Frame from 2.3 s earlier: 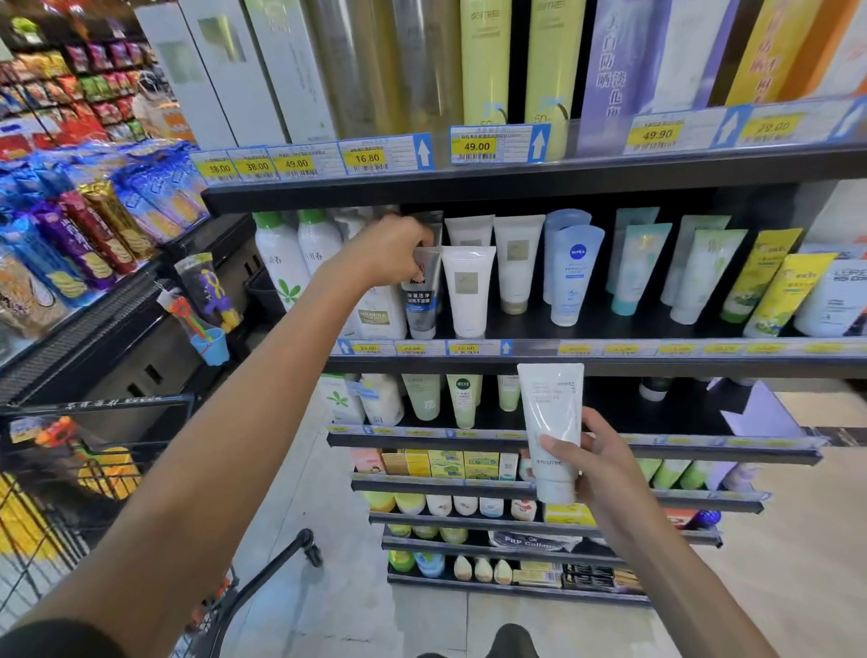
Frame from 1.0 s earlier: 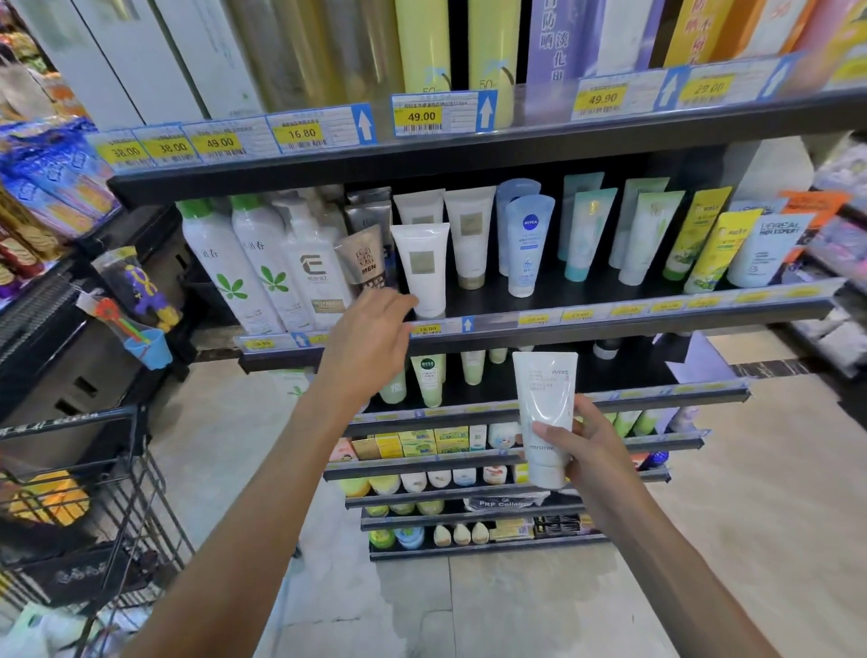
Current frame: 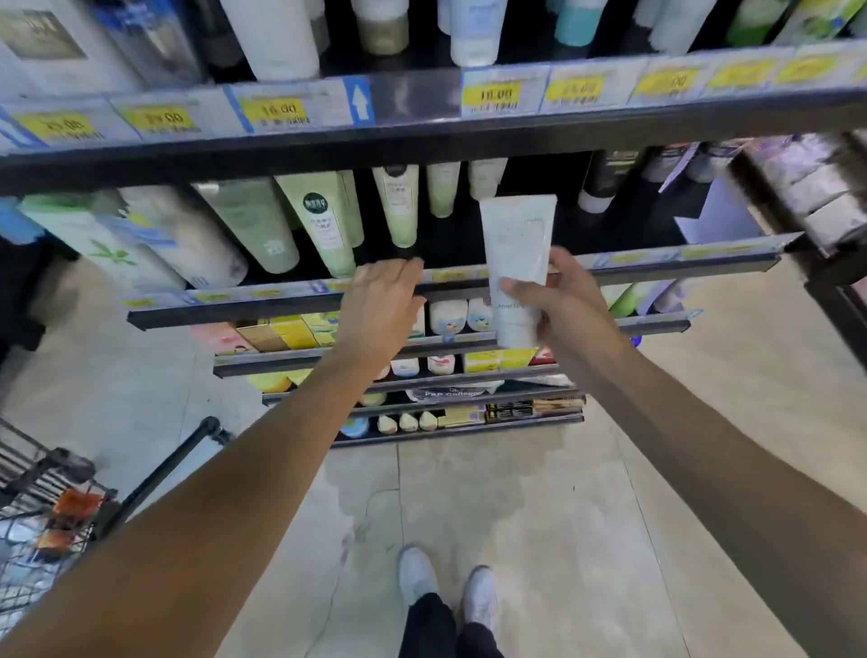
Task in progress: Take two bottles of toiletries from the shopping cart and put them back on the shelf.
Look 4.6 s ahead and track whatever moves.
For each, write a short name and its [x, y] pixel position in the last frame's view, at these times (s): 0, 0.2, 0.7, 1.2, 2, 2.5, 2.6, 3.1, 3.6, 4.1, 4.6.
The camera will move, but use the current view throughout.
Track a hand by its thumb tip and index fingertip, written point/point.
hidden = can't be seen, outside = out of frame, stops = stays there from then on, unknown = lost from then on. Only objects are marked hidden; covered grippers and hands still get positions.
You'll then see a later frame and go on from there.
plain white tube: [518, 267] [510, 225] [504, 199] [505, 184] [499, 200] stops
left hand: [418, 300]/[411, 264] [417, 296]/[410, 262] [420, 295]/[410, 269] [417, 296]/[408, 269] [286, 474]/[271, 442] outside outside outside outside outside outside
right hand: [501, 287]/[513, 258] [493, 244]/[508, 213] [490, 230]/[499, 182] [487, 211]/[504, 172] [435, 475]/[430, 426] outside outside outside outside outside outside

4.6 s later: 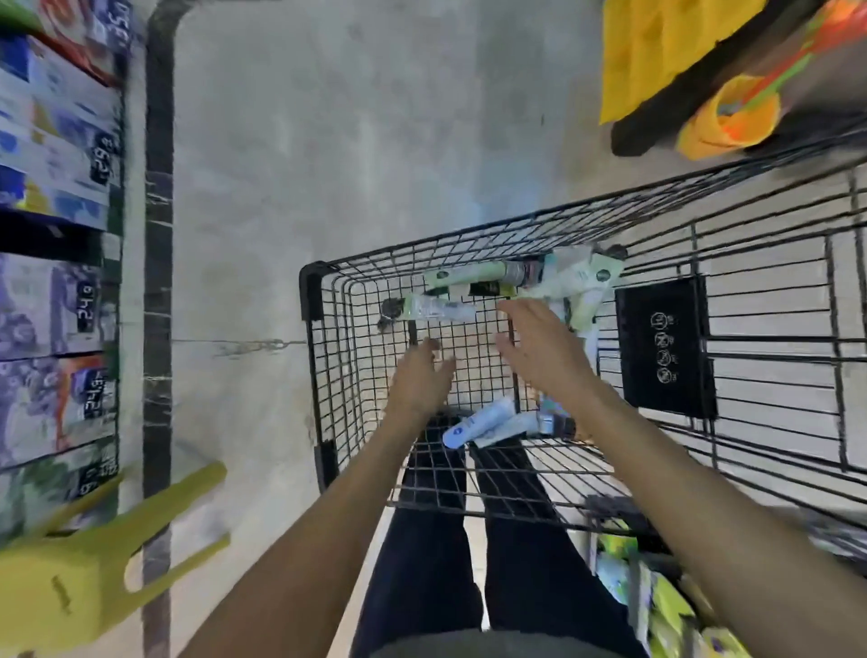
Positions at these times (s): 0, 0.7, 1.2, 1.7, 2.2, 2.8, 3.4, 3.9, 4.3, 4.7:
white tube with light green end: [439, 309] [434, 305] [455, 317] [474, 352] [563, 573] outside outside outside outside outside
pale green tube with dark round logo: [463, 275] [454, 278] [482, 291] [591, 346] outside outside outside outside outside outside
left hand: [454, 356]/[439, 344] [459, 297]/[446, 311] [464, 324]/[460, 329] [483, 389]/[497, 360] [558, 650]/[600, 544] outside outside outside outside outside
right hand: [500, 333]/[502, 301] [479, 290]/[478, 264] [494, 309]/[493, 299] [580, 348]/[566, 320] outside/[742, 627] outside outside outside outside outside

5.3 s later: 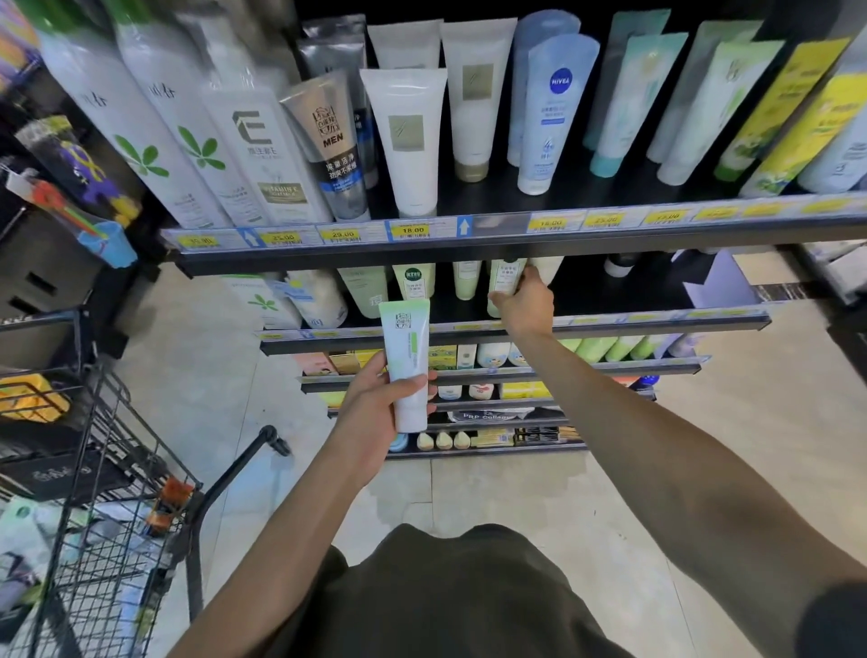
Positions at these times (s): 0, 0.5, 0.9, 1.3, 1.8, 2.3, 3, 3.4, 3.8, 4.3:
white tube with light green end: [408, 364] [396, 367] [397, 365] [438, 342] [635, 260] [764, 109] [743, 130] [742, 134] [776, 132] [776, 132]
left hand: [427, 384]/[414, 347] [414, 387]/[405, 348] [415, 385]/[405, 346] [459, 376]/[445, 323] [652, 296]/[629, 242] [773, 151]/[742, 109] [741, 183]/[712, 139] [739, 188]/[710, 143] [723, 205]/[687, 157] [453, 487]/[425, 465]
right hand: [493, 293]/[511, 276] [494, 283]/[509, 269] [499, 299]/[516, 283] [609, 273]/[613, 265] [764, 217]/[784, 201] [777, 215]/[795, 193] [782, 220]/[800, 196] [779, 225]/[794, 196] [757, 279]/[765, 247] [516, 493]/[511, 457]

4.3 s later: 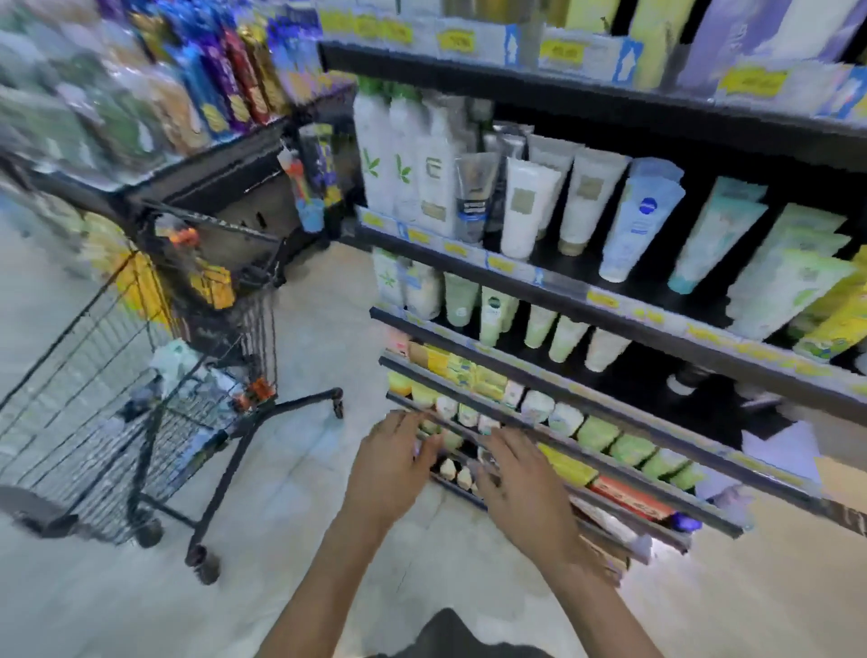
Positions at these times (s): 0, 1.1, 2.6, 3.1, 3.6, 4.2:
light blue Nivea tube: hidden [197, 453] [197, 453] [198, 454] [167, 445] [66, 364]
teal tube: hidden hidden [183, 386] [212, 407] [184, 375] [123, 318]
left hand: [432, 435]/[424, 416] [56, 432]/[44, 427] [155, 431]/[153, 433] [187, 449]/[183, 455] [163, 421]/[155, 434] [41, 330]/[59, 344]
right hand: [473, 466]/[483, 443] [140, 433]/[145, 421] [185, 386]/[189, 383] [214, 411]/[217, 404] [177, 372]/[181, 370] [104, 300]/[119, 316]

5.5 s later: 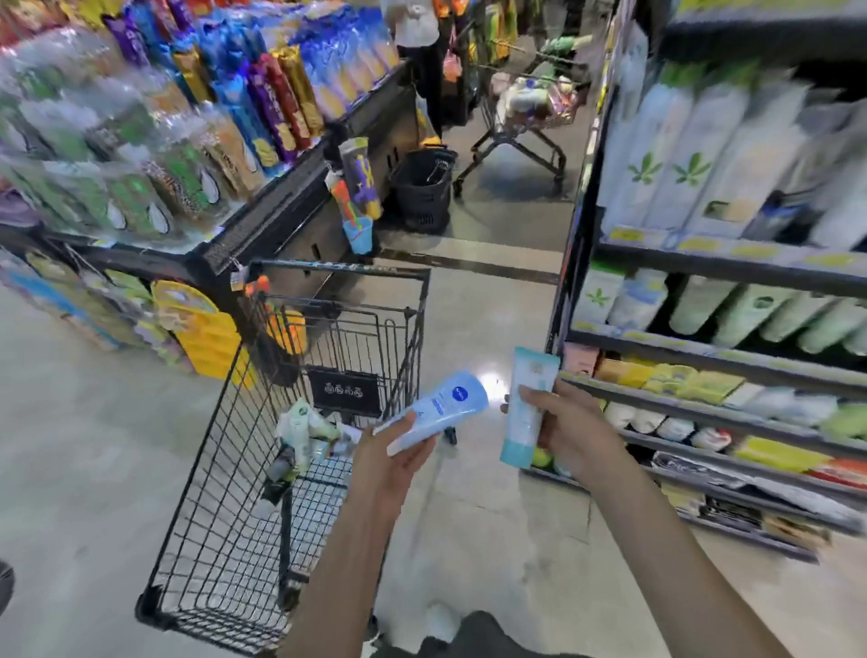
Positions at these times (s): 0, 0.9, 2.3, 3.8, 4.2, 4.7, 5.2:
light blue Nivea tube: [436, 411] outside outside outside outside outside outside
teal tube: [527, 407] outside outside outside stops
left hand: [415, 421]/[416, 423] outside outside outside outside outside outside
right hand: [519, 397]/[517, 383] outside outside outside outside outside outside

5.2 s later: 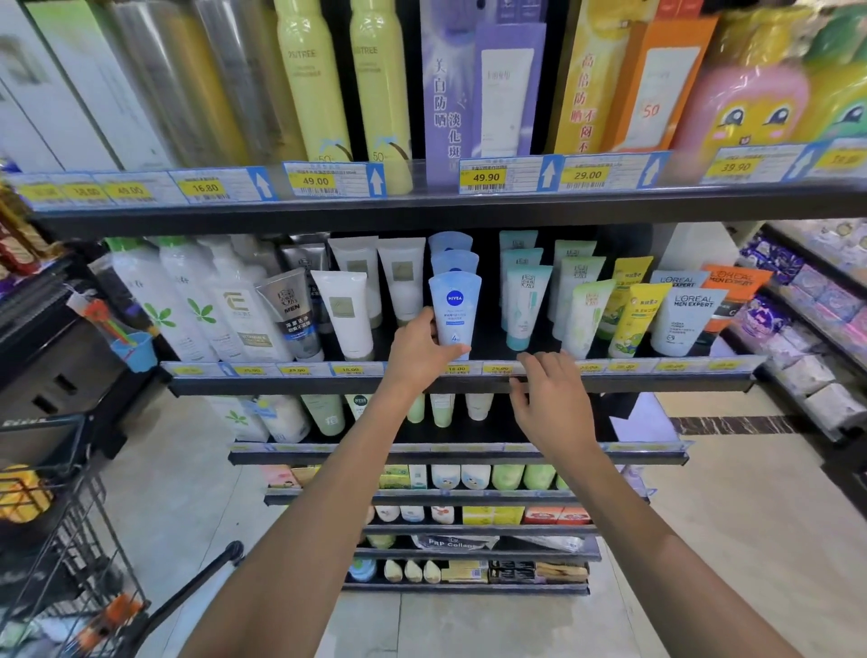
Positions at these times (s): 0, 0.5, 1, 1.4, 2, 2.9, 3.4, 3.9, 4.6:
orange tube with black cap: [108, 620] [108, 620] [108, 620] [108, 620] [108, 620] [108, 620] [102, 636] [97, 639] outside
left hand: [467, 350]/[445, 318] [411, 423]/[388, 394] outside outside outside outside outside outside outside
right hand: [519, 380]/[527, 360] [462, 458]/[458, 423] outside outside outside outside [66, 629]/[63, 631] [62, 642]/[60, 638] outside

